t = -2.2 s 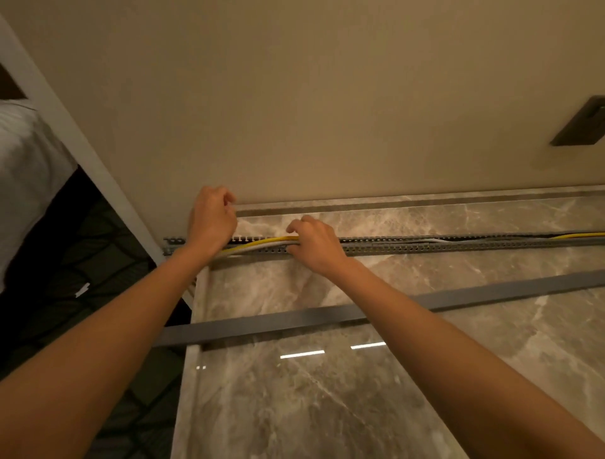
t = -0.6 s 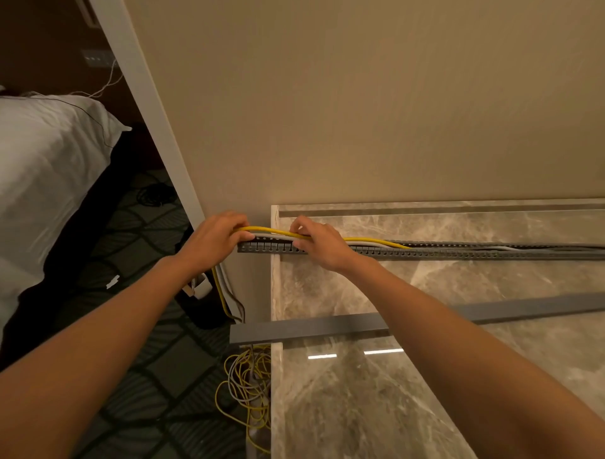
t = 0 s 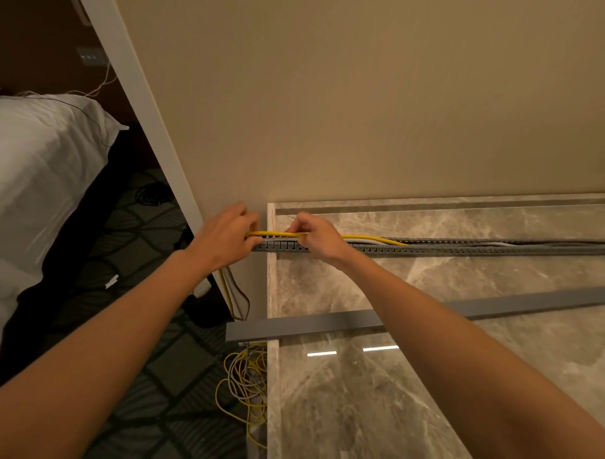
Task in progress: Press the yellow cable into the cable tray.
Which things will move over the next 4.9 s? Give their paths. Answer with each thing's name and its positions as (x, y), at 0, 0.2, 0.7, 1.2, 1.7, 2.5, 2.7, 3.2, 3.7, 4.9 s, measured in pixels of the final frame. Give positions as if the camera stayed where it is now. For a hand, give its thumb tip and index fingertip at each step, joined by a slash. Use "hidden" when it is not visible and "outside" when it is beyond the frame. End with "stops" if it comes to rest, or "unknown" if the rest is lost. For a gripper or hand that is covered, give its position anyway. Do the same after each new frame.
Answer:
yellow cable: (364, 237) (381, 239) (316, 236) (315, 244) (347, 245) (375, 247) (406, 247) (368, 246) (402, 248) outside
gray slotted cable tray: (421, 249) (428, 249) (433, 249) (444, 251) (454, 251) (469, 252) (481, 252) (485, 252) (488, 251) (579, 252)
long gray tray cover: (449, 309) (449, 309) (449, 309) (449, 309) (449, 309) (449, 309) (449, 309) (449, 309) (449, 309) (559, 285)
left hand: (263, 234)/(255, 227) (282, 230)/(274, 234) (248, 237)/(242, 232) (291, 247)/(273, 233) (295, 243)/(301, 236) (343, 243)/(346, 241) (381, 248)/(382, 241) (427, 243)/(420, 237) (464, 253)/(457, 245) outside
right hand: (304, 239)/(290, 237) (323, 236)/(310, 235) (330, 238)/(330, 238) (328, 237)/(334, 243) (367, 242)/(374, 240) (408, 245)/(397, 242) (440, 247)/(429, 242) (472, 256)/(454, 245) (516, 260)/(502, 250) outside

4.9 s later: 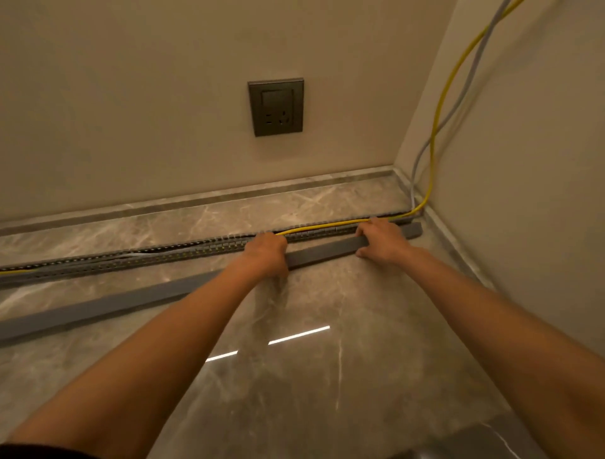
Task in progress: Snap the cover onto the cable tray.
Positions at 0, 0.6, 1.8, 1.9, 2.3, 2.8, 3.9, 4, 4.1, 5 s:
yellow cable: (317, 227) (330, 223) (329, 207) (328, 207) (309, 208) (341, 199) (425, 110) stops
gray slotted cable tray: (189, 250) (209, 242) (205, 230) (203, 231) (207, 230) (214, 229) (226, 227) stops
long gray tray cover: (189, 286) (213, 249) (209, 236) (207, 237) (207, 235) (219, 235) (232, 232) stops
light gray cable: (449, 115) (449, 115) (427, 106) (427, 107) (429, 101) (427, 102) (441, 95) stops
left hand: (284, 271)/(278, 251) (300, 236)/(302, 226) (286, 220)/(285, 211) (283, 220)/(284, 211) (273, 217)/(272, 211) (308, 218)/(312, 202) (313, 215)/(317, 205) (314, 215)/(318, 205) (317, 216)/(320, 205) (325, 218)/(320, 211)
right hand: (353, 251)/(357, 233) (352, 229)/(351, 221) (370, 214)/(364, 206) (365, 217)/(363, 206) (358, 217)/(361, 212) (349, 214)/(355, 210) (358, 216)/(353, 192) (356, 217)/(350, 193) (352, 219)/(349, 203) (354, 221)/(352, 214)

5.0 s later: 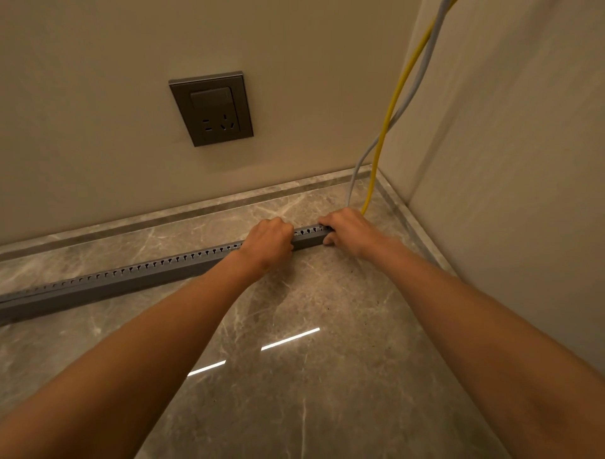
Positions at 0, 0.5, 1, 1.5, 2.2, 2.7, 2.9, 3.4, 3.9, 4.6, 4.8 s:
gray slotted cable tray: (170, 261) (177, 261) (177, 260) (174, 263) (155, 270) (142, 272) (135, 273) (143, 274) (132, 279) (110, 282) (104, 286)
long gray tray cover: (170, 274) (177, 273) (177, 272) (174, 275) (155, 282) (142, 285) (136, 286) (141, 288) (132, 292) (106, 297) (96, 302)
left hand: (289, 239)/(284, 228) (305, 239)/(297, 228) (303, 238)/(298, 229) (301, 245)/(295, 229) (266, 251)/(262, 242) (242, 265)/(236, 248) (234, 264)/(230, 244) (244, 264)/(240, 247) (218, 266)/(213, 255) (169, 283)/(163, 266) (170, 281)/(165, 266)
right hand: (324, 238)/(323, 228) (323, 240)/(317, 225) (324, 239)/(318, 226) (331, 237)/(331, 222) (286, 251)/(285, 240) (280, 252)/(284, 239) (263, 255)/(261, 239) (264, 259)/(267, 243) (241, 265)/(245, 250) (193, 275)/(198, 257) (192, 278)/(200, 265)

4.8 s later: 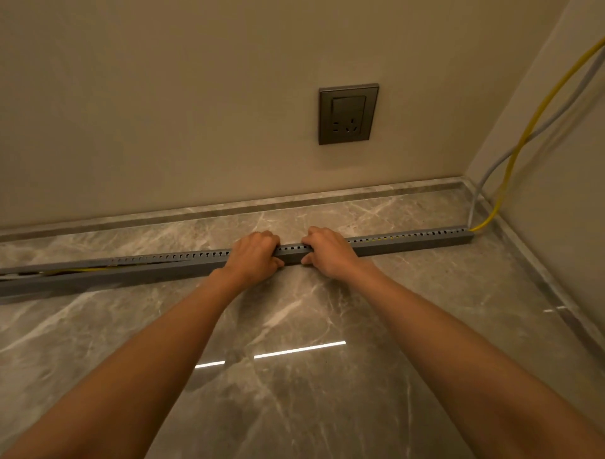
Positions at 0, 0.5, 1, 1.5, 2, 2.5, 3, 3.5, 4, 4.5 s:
gray slotted cable tray: (232, 253) (216, 253) (209, 256) (208, 254) (194, 257) (184, 256) (192, 255) (169, 257) (155, 260) (154, 258)
long gray tray cover: (225, 265) (210, 265) (204, 267) (218, 264) (198, 268) (184, 268) (188, 266) (170, 269) (153, 271) (153, 270)
left hand: (283, 257)/(277, 245) (261, 259)/(255, 246) (246, 258)/(241, 250) (214, 261)/(213, 247) (211, 260)/(209, 252) (174, 265)/(174, 252) (174, 263)/(172, 252) (122, 273)/(124, 256) (133, 266)/(132, 257) (94, 274)/(98, 259)
right hand: (301, 257)/(305, 248) (286, 257)/(293, 245) (262, 259)/(271, 250) (244, 260)/(253, 252) (222, 262)/(231, 254) (193, 267)/(202, 260) (193, 262)/(200, 253) (145, 270)/(156, 260) (156, 269)/(164, 260) (123, 272)/(137, 263)

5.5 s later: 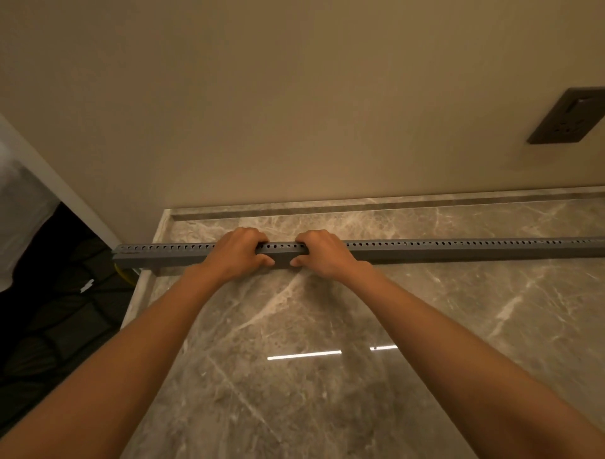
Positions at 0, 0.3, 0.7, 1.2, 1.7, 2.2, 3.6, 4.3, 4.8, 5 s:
gray slotted cable tray: (359, 245) (353, 244) (346, 243) (336, 243) (321, 243) (313, 240) (310, 243) (344, 249) (377, 250) (399, 248)
long gray tray cover: (361, 256) (356, 254) (349, 253) (336, 254) (321, 254) (313, 252) (311, 254) (344, 239) (379, 240) (401, 240)
left hand: (274, 258)/(266, 247) (275, 252)/(266, 247) (245, 257)/(240, 246) (237, 252)/(233, 244) (195, 255)/(194, 240) (195, 249)/(192, 236) (188, 260)/(190, 239) (211, 240)/(211, 233) (350, 248)/(350, 237) (413, 248)/(417, 235)
right hand: (291, 259)/(298, 250) (285, 257)/(290, 248) (278, 258)/(291, 249) (251, 255)/(260, 245) (221, 255)/(235, 245) (212, 252)/(220, 242) (220, 256)/(223, 237) (279, 245)/(280, 231) (406, 247)/(409, 233) (475, 248)/(472, 232)

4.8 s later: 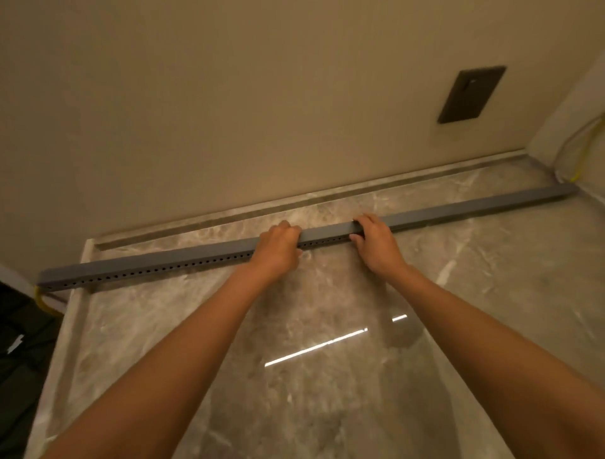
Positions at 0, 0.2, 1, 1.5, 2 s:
gray slotted cable tray: (326, 241) (347, 236) (386, 219) (377, 199) (382, 195)
long gray tray cover: (326, 232) (347, 228) (385, 211) (376, 192) (381, 188)
left hand: (299, 245)/(298, 233) (358, 233)/(361, 221) (417, 204)/(410, 200) (401, 222)/(409, 206) (403, 182)/(401, 182)
right hand: (352, 234)/(354, 220) (413, 224)/(409, 210) (482, 197)/(471, 189) (471, 179)/(460, 174) (472, 174)/(461, 171)

